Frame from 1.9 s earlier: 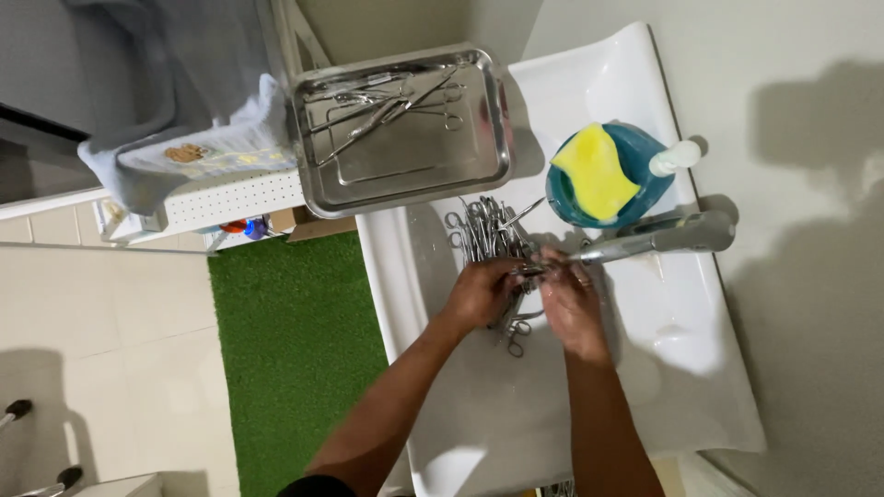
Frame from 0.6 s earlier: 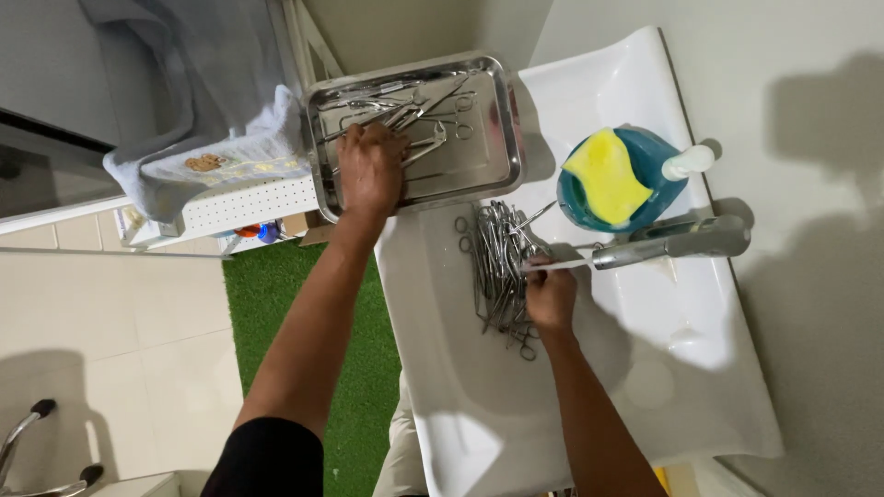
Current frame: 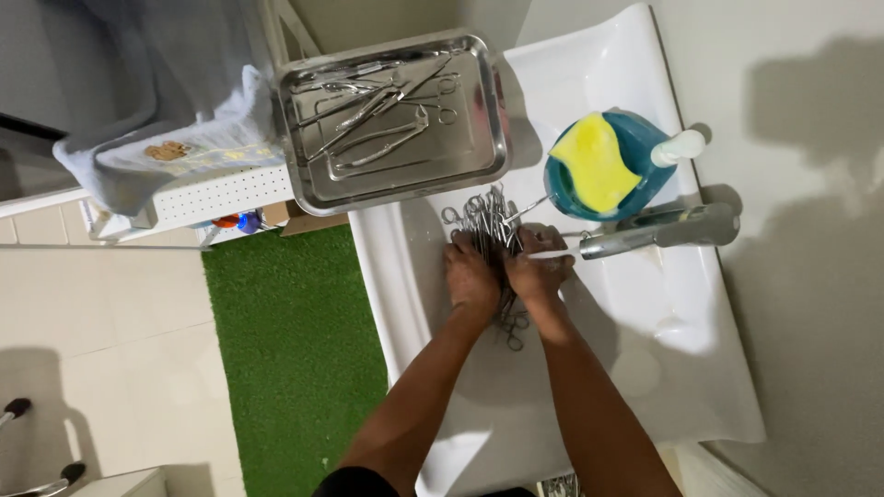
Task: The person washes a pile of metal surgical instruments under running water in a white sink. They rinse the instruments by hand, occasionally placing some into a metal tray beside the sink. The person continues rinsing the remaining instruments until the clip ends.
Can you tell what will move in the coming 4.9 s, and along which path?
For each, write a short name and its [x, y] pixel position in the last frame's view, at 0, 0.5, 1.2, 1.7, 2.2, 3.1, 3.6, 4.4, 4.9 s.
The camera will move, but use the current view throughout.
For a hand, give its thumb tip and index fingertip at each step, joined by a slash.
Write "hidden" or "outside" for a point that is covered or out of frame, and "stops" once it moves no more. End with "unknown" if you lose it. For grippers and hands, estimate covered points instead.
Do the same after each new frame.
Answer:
bunch of ring-handled steel clamps: hidden hidden [493, 264] [519, 249] [547, 271] [538, 280] [554, 265] [524, 286] [522, 297]
left hand: [487, 262]/[456, 234] [492, 265]/[469, 251] [469, 265]/[452, 240] [495, 268]/[495, 236] [530, 279]/[537, 264] [488, 254]/[491, 251] [535, 266]/[540, 250] [515, 270]/[513, 271] [522, 309]/[516, 308]
right hand: [508, 248]/[522, 231] [522, 272]/[524, 252] [483, 258]/[489, 245] [526, 254]/[509, 246] [563, 279]/[563, 274] [547, 296]/[556, 285] [553, 272]/[545, 267] [548, 267]/[545, 258] [541, 270]/[535, 254]

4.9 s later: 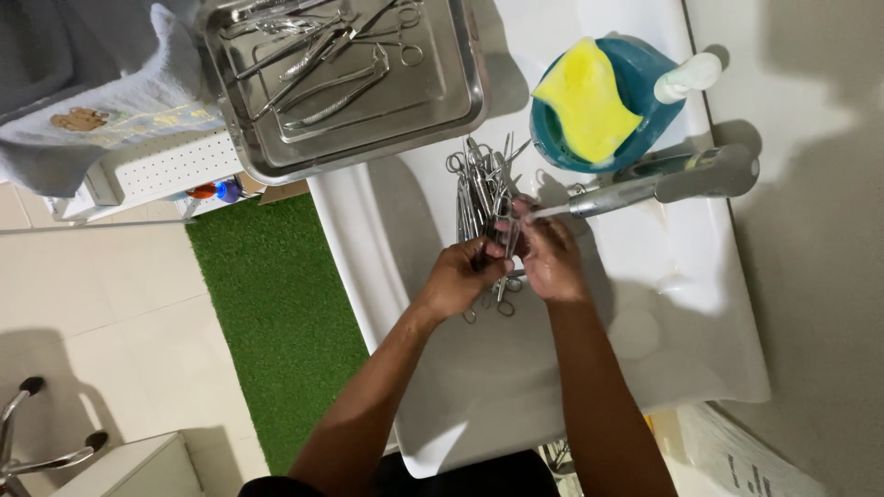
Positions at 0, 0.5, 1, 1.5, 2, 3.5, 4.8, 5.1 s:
bunch of ring-handled steel clamps: [508, 251] [509, 227] [516, 217] [521, 210] [525, 211] [345, 6] [354, 31] [354, 31]
left hand: [508, 266]/[502, 264] [501, 196]/[505, 192] [511, 173]/[529, 176] [533, 210]/[540, 195] [520, 218]/[518, 207] [397, 150]/[401, 135] [461, 205]/[450, 198] [448, 199]/[430, 199]
right hand: [530, 220]/[524, 202] [526, 250]/[528, 224] [526, 236]/[524, 224] [530, 237]/[527, 227] [529, 226]/[519, 215] outside [495, 210]/[495, 187] [495, 224]/[501, 214]

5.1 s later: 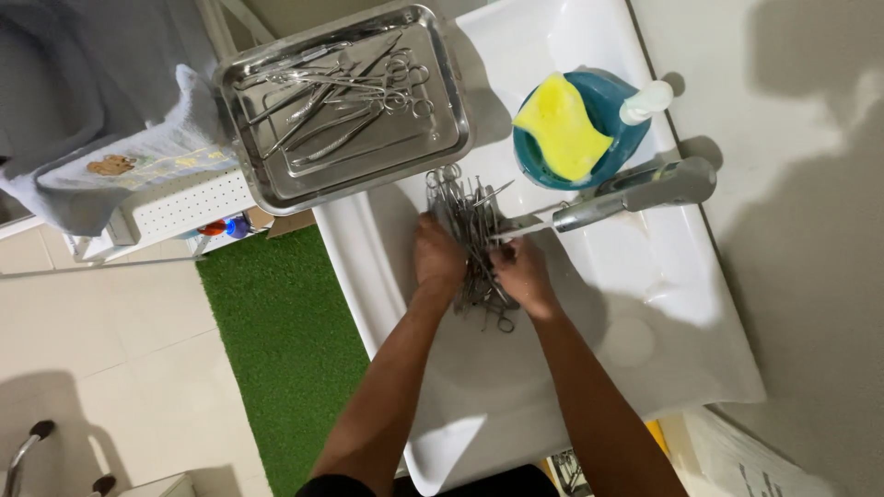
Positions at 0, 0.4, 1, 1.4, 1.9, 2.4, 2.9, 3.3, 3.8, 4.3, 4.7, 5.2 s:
bunch of thin steel dental probes: hidden [474, 249] [466, 238] [478, 251] [469, 247] [476, 248] [475, 228] [490, 241] [501, 240] [500, 244] [504, 244] [509, 242]
left hand: [446, 228]/[429, 230] [482, 253]/[487, 242] [455, 238]/[449, 222] [432, 217]/[424, 198] [465, 232]/[473, 230] [481, 258]/[482, 238] [471, 249]/[472, 233] [480, 241]/[482, 206] [487, 253]/[487, 242] [488, 259]/[492, 249] [496, 261]/[495, 257] [497, 257]/[496, 251]
right hand: [491, 249]/[497, 240] [485, 233]/[479, 231] [471, 233]/[467, 217] [492, 231]/[484, 213] [473, 235]/[478, 204] [489, 239]/[491, 229] [478, 232]/[481, 231] [498, 242]/[500, 240] [510, 239]/[508, 229] [519, 247]/[518, 235] [517, 240]/[516, 226] [518, 241]/[516, 229]

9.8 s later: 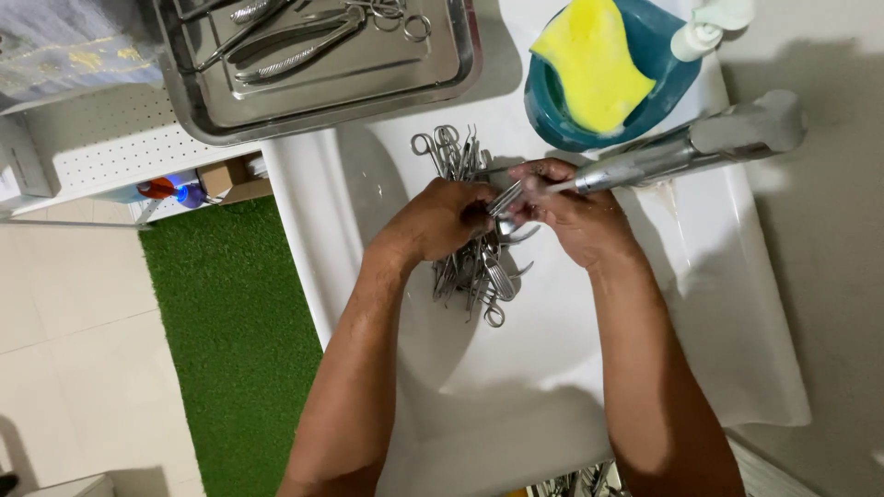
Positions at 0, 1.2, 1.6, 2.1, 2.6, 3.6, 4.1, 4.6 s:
bunch of thin steel dental probes: [506, 200] [492, 168] [510, 194] [429, 159] [324, 56] [338, 78] stops
bunch of thin steel dental probes: hidden hidden hidden hidden hidden hidden [430, 187] [505, 203]
left hand: [491, 227]/[498, 205] [457, 138]/[482, 148] [518, 198]/[517, 177] [409, 158]/[417, 148] [285, 48]/[302, 56] [444, 194]/[433, 195] [432, 200]/[428, 214] [487, 229]/[490, 224]
right hand: [530, 183]/[520, 180] [592, 173]/[591, 159] [553, 222]/[547, 212] [524, 205]/[510, 207] [534, 192]/[517, 198] [501, 211]/[499, 206] [501, 207]/[499, 206] [512, 195]/[508, 188]

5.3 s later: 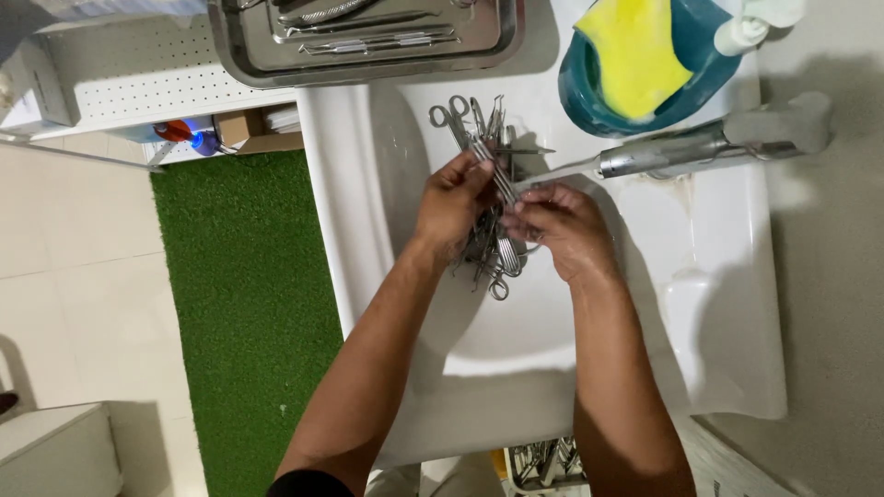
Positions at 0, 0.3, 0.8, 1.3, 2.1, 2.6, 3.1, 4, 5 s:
bunch of thin steel dental probes: [497, 175] [508, 178] [509, 181] [525, 186] [536, 181] [524, 181] [496, 183] [364, 25] [364, 29]
left hand: [488, 163]/[496, 149] [510, 186]/[510, 158] [514, 185]/[514, 155] [519, 200]/[533, 174] [521, 195]/[521, 178] [498, 194]/[507, 179] [468, 195]/[476, 186] [338, 23]/[346, 14] [473, 166]/[467, 164]
right hand: [525, 206]/[530, 198] [511, 219]/[506, 201] [511, 216]/[504, 218] [533, 203]/[527, 190] [569, 168]/[571, 158] [558, 174]/[564, 161] [524, 185]/[520, 170] [506, 151]/[487, 145] [498, 211]/[501, 201]

